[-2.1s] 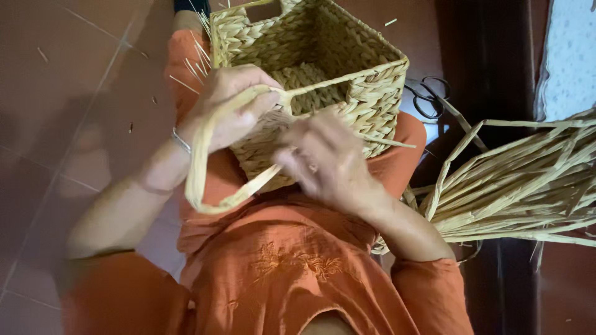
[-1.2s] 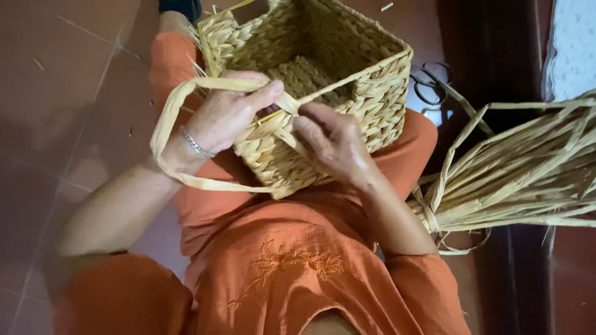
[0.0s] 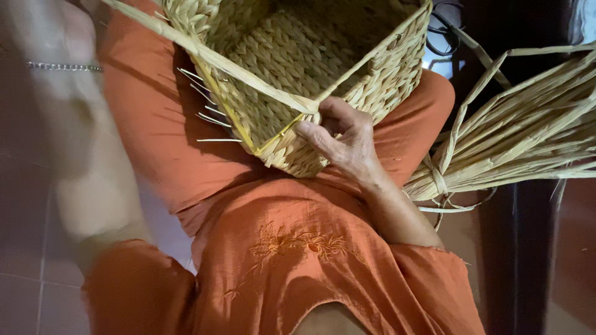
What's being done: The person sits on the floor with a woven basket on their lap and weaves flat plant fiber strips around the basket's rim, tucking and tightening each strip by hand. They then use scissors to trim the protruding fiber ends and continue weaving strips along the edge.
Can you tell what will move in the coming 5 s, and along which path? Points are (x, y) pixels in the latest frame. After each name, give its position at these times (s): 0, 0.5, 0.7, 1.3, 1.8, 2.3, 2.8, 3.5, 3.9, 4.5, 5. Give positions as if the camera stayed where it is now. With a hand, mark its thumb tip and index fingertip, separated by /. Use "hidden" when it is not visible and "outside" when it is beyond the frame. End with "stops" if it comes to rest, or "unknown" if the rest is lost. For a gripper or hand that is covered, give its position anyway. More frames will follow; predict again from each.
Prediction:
woven rectangular basket: (298, 61) (302, 67) (304, 66) (300, 61) (305, 71) (307, 80) (309, 83) (311, 83) (308, 86) (301, 81) (303, 83)
long wide fiber strip: (174, 21) (185, 53) (185, 54) (124, 42) (133, 60) (152, 63) (176, 72) (171, 74) (335, 140) (360, 175) (362, 175)
right hand: (304, 126)/(304, 119) (304, 131)/(327, 103) (289, 154)/(301, 120) (285, 147)/(297, 117) (292, 155)/(304, 128) (294, 162)/(307, 136) (304, 149)/(321, 141) (323, 145)/(332, 147) (409, 190)/(414, 198) (442, 230)/(450, 233) (439, 224)/(441, 226)

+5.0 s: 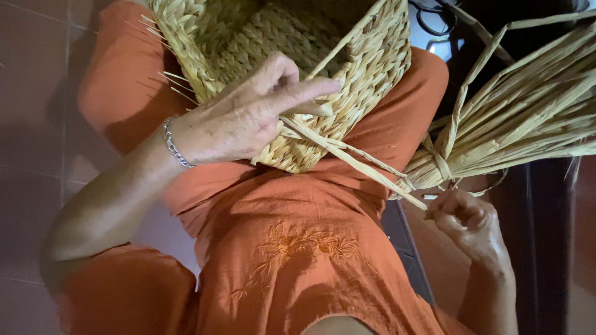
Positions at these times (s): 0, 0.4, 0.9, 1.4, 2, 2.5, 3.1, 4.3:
woven rectangular basket: (284, 56) (287, 61) (276, 61) (271, 64) (270, 69) (262, 57) (261, 59) (237, 40)
long wide fiber strip: (356, 164) (342, 155) (277, 125) (301, 151) (295, 160) (295, 156) (247, 158) (307, 99)
left hand: (273, 107)/(330, 97) (279, 109)/(278, 100) (243, 110)/(253, 93) (245, 124)/(264, 100) (262, 126)/(256, 105) (252, 103)/(251, 84) (201, 105)/(205, 102) (111, 39)/(114, 27)
right hand: (441, 217)/(443, 220) (402, 181)/(404, 163) (288, 141)/(307, 146) (332, 173)/(348, 192) (315, 200)/(341, 207) (315, 202)/(324, 202) (283, 203)/(281, 204) (466, 106)/(451, 108)

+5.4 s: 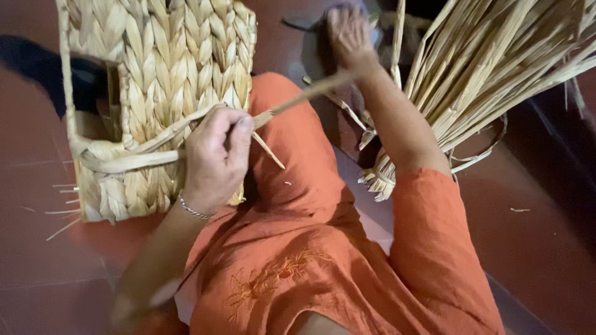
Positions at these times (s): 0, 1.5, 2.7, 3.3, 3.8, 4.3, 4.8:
woven rectangular basket: (156, 102) (156, 102) (156, 102) (144, 79) (153, 79) (161, 79) (182, 67)
long wide fiber strip: (253, 123) (264, 114) (251, 171) (24, 107) (2, 134) (43, 113) (94, 72)
thin tapered fiber strip: (191, 119) (191, 119) (191, 119) (137, 122) (120, 100) outside (120, 28)
black metal scissors: (326, 24) (378, 75) (347, 47) (302, 71) stops
left hand: (247, 123)/(244, 126) (256, 116)/(256, 119) (192, 152)/(198, 109) (60, 89)/(83, 82) (136, 98)/(129, 96) (130, 106)/(126, 78) (149, 53)/(153, 34)
right hand: (336, 32)/outside (378, 69)/(358, 70) (345, 55)/(343, 23) (197, 111)/(178, 76) (160, 62)/(170, 59) (164, 69)/(175, 52) (206, 76)/(185, 71)

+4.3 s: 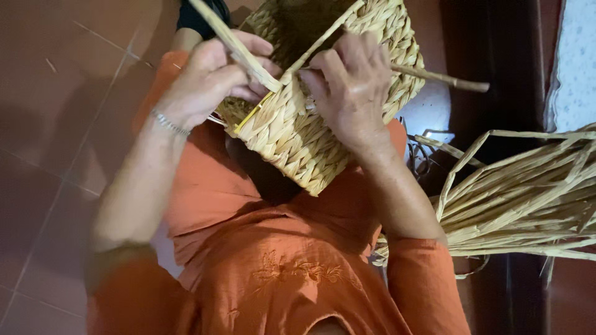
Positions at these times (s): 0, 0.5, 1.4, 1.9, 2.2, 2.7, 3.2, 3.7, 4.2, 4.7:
long wide fiber strip: (233, 45) (269, 41) (261, 60) stops
thin tapered fiber strip: (419, 73) (317, 34) (226, 74) (231, 92) (241, 89) (271, 94) (277, 94) (284, 97) (303, 114) (374, 136)
left hand: (252, 74)/(267, 55) (287, 49)/(296, 39) (153, 6)/(165, 11) (231, 98)/(241, 89) (262, 102)/(263, 96) (276, 104)/(279, 95) (279, 103)/(282, 92) (285, 96)/(282, 83) (285, 120)/(266, 88) (287, 125)/(284, 95)
right hand: (302, 72)/(323, 71) (317, 96)/(302, 81) (297, 97)/(306, 76) (302, 116)/(283, 98) (304, 123)/(285, 102) (301, 123)/(287, 108) (304, 116)/(295, 106) (293, 104)/(303, 103) (354, 125)/(346, 129) (492, 134)/(466, 151)

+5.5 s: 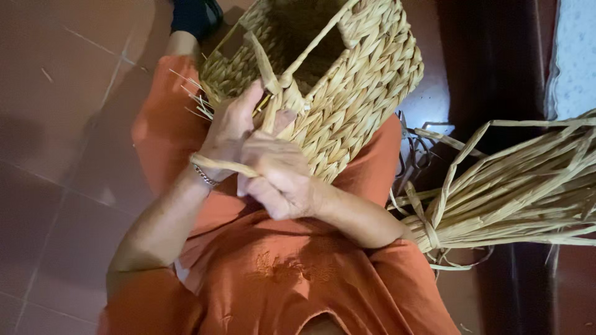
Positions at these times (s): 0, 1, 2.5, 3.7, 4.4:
woven rectangular basket: (317, 76) (313, 84) stops
thin tapered fiber strip: (256, 149) (296, 117) (264, 124) stops
left hand: (289, 119)/(282, 89) (284, 124)/(266, 102) (256, 133)/(257, 123) (263, 131)/(268, 126) (255, 120)/(268, 109)
right hand: (248, 183)/(246, 190) (368, 131)/(345, 122) (273, 152)/(265, 130) (275, 153)/(267, 130) (281, 131)/(282, 128)

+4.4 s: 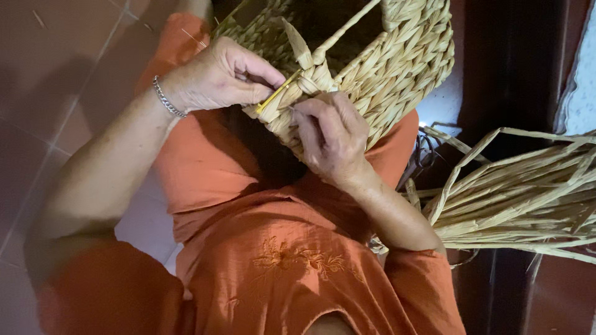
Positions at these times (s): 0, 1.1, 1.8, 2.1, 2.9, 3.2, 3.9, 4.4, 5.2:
woven rectangular basket: (335, 67) (335, 68) (337, 60) (340, 66) (336, 69) (339, 64) (336, 79) (342, 87) (341, 87)
long wide fiber strip: (297, 42) (297, 42) (297, 42) (297, 42) (297, 42) (297, 42) (263, 43) (277, 33) (270, 33)
thin tapered fiber strip: (277, 102) (256, 91) (264, 88) (267, 93) (195, 74) (210, 91) (243, 129) stops
left hand: (268, 94)/(284, 85) (245, 59)/(244, 50) (271, 65)/(256, 48) (267, 88)/(277, 92) (274, 124)/(255, 120) (267, 96)/(266, 88) (198, 3)/outside (256, 57)/(273, 67) (281, 84)/(286, 82)
right hand: (297, 110)/(301, 106) (309, 108)/(328, 69) (313, 74)/(330, 44) (314, 77)/(332, 45) (303, 88)/(334, 50) (306, 90)/(338, 50) (319, 123)/(323, 114) (316, 135)/(314, 125) (318, 137)/(312, 123)

